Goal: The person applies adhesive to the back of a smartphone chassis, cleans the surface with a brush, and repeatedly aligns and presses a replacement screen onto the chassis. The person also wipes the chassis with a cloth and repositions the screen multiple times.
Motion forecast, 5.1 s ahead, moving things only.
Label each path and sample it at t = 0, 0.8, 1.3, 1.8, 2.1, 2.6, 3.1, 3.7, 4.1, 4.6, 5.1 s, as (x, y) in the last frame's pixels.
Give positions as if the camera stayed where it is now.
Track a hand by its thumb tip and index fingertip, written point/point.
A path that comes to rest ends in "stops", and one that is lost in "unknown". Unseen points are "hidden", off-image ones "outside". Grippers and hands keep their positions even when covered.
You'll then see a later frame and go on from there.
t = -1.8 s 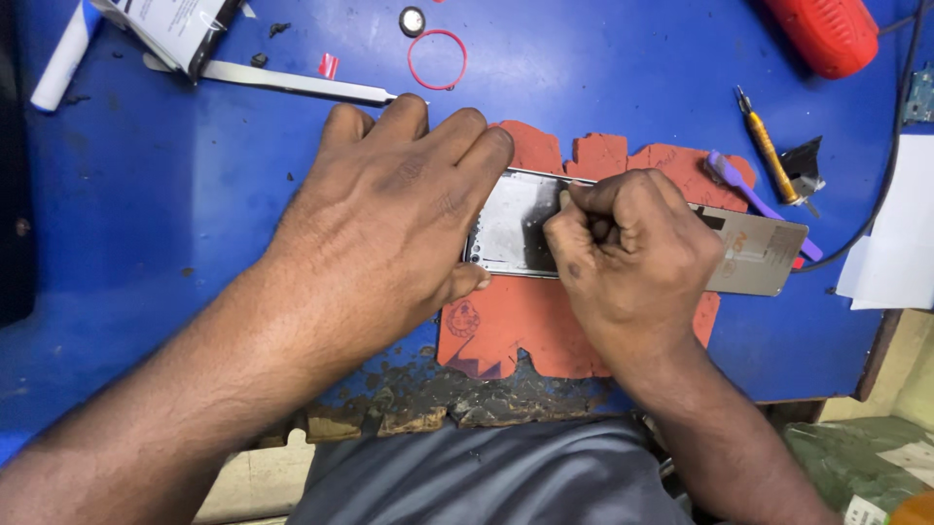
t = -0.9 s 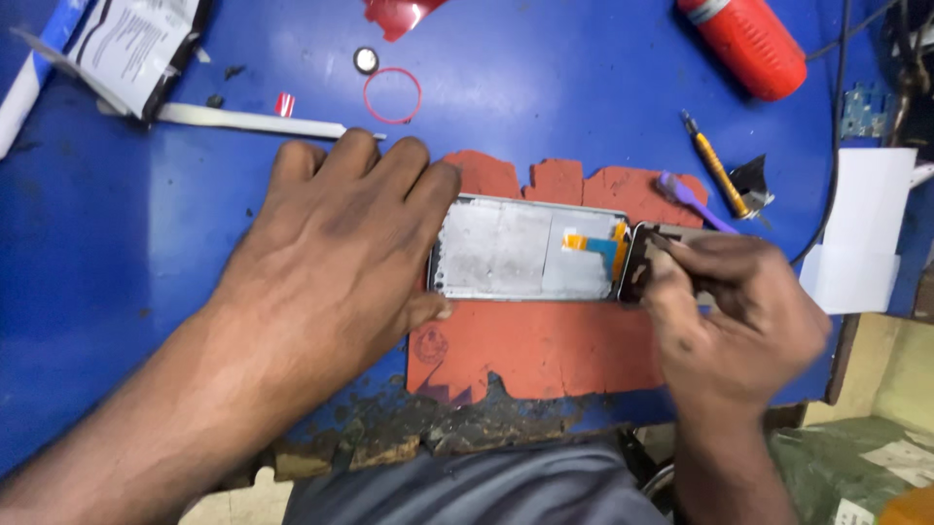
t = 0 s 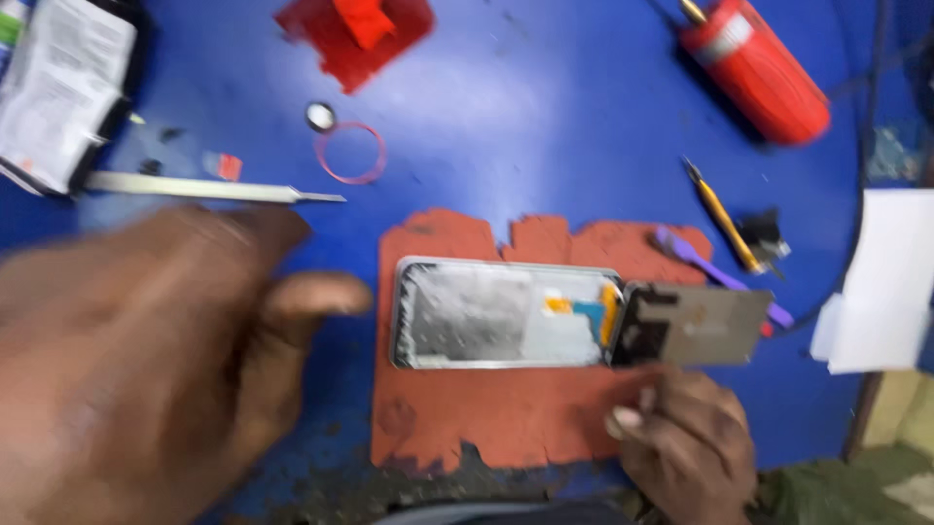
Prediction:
black replacement phone screen with grey metal back: (692, 325) (703, 324) (708, 319) (487, 289) (406, 312) (566, 336) (532, 321) (497, 298) (487, 295) (487, 296) (533, 294)
left hand: (336, 290)/(308, 228) (643, 339)/(692, 295) (631, 344)/(740, 266) (489, 359)/(449, 154) (414, 389)/(359, 199) (523, 385)/(564, 240) (509, 411)/(519, 256) (433, 351)/(466, 238) (440, 343)/(470, 229) (442, 345)/(471, 220) (513, 335)/(530, 219)
right hand: (617, 401)/(629, 415) (645, 383)/(659, 383) (629, 385)/(650, 387) (648, 358)/(675, 352) (646, 346)/(662, 338) (604, 371)/(665, 289) (552, 350)/(612, 245) (553, 346)/(592, 243) (562, 353)/(574, 290) stops

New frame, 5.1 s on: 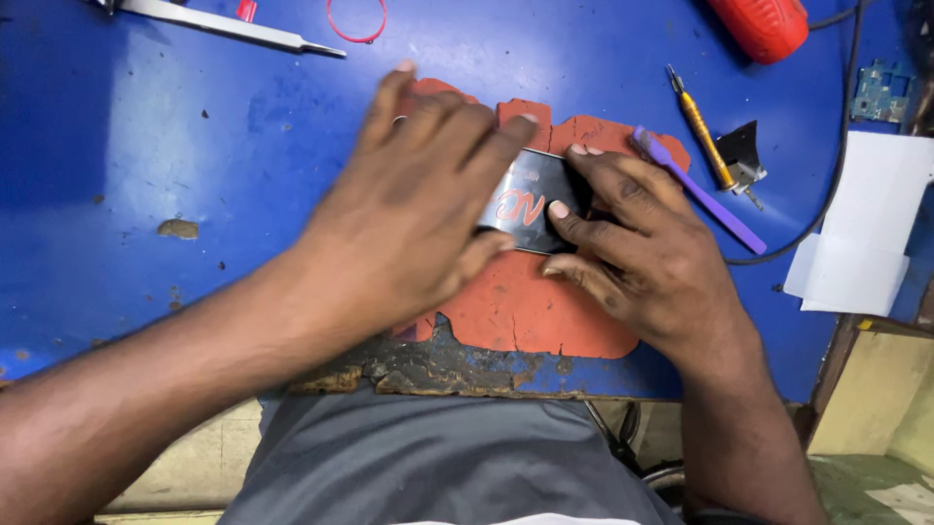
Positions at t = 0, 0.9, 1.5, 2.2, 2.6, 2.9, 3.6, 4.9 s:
black replacement phone screen with grey metal back: (518, 201) (481, 193) (482, 206) (494, 206) stops
left hand: (498, 247)/(520, 119) (435, 219)/(461, 83) (433, 259)/(446, 178) (431, 262)/(444, 183) (429, 268)/(447, 178) (416, 266)/(446, 179) stops
right hand: (548, 276)/(557, 213) (554, 235)/(564, 205) (495, 289)/(496, 195) (520, 284)/(552, 165) (547, 289)/(564, 179) (520, 292)/(535, 169) (502, 293)/(491, 143) (499, 292)/(495, 138)

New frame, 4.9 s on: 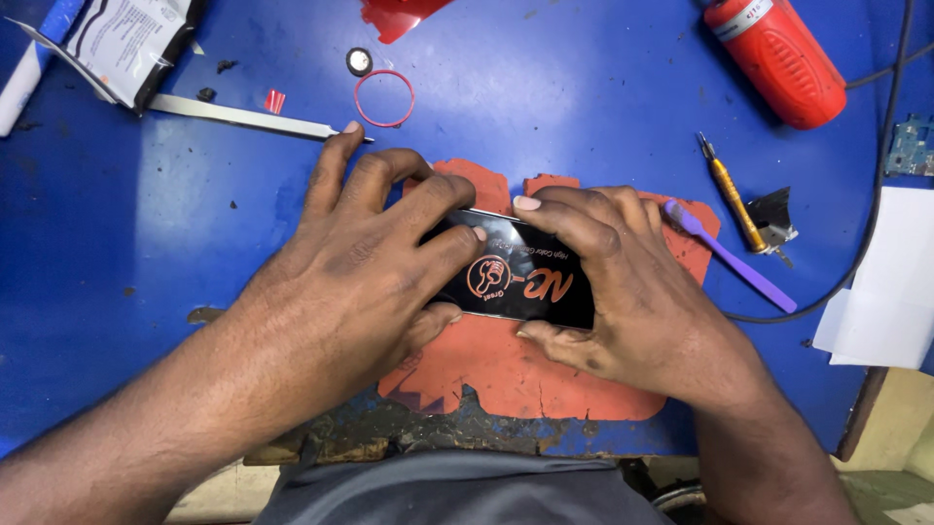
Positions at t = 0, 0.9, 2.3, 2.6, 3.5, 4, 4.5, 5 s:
right hand: (521, 345)/(521, 207) (530, 342)/(549, 180) (595, 280)/(626, 192) (656, 212)/(663, 209) (590, 258)/(597, 219) (511, 340)/(522, 206) (534, 340)/(553, 207) (671, 211)/(681, 203)

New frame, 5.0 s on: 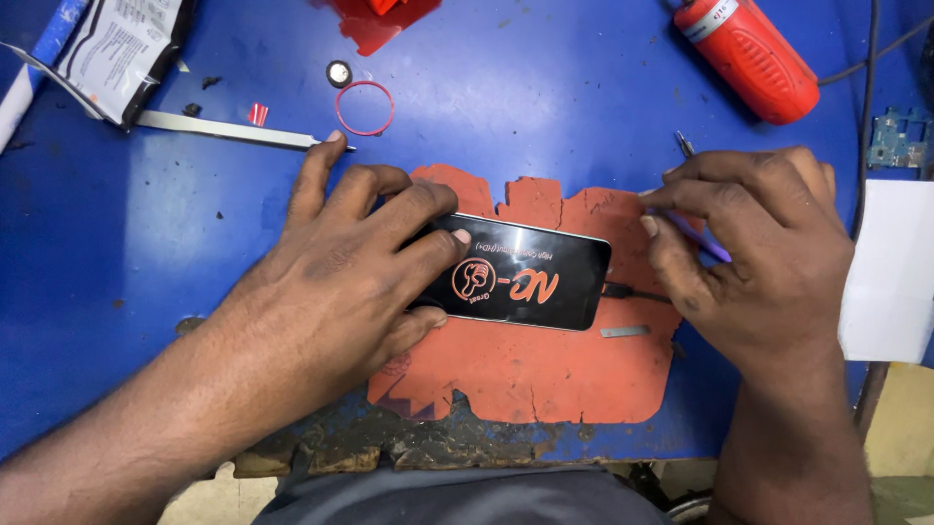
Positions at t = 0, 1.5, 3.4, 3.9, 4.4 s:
right hand: (657, 212)/(665, 203) (637, 215)/(646, 205) (661, 162)/(675, 158) (647, 180)/(661, 167) (686, 197)/(710, 183)

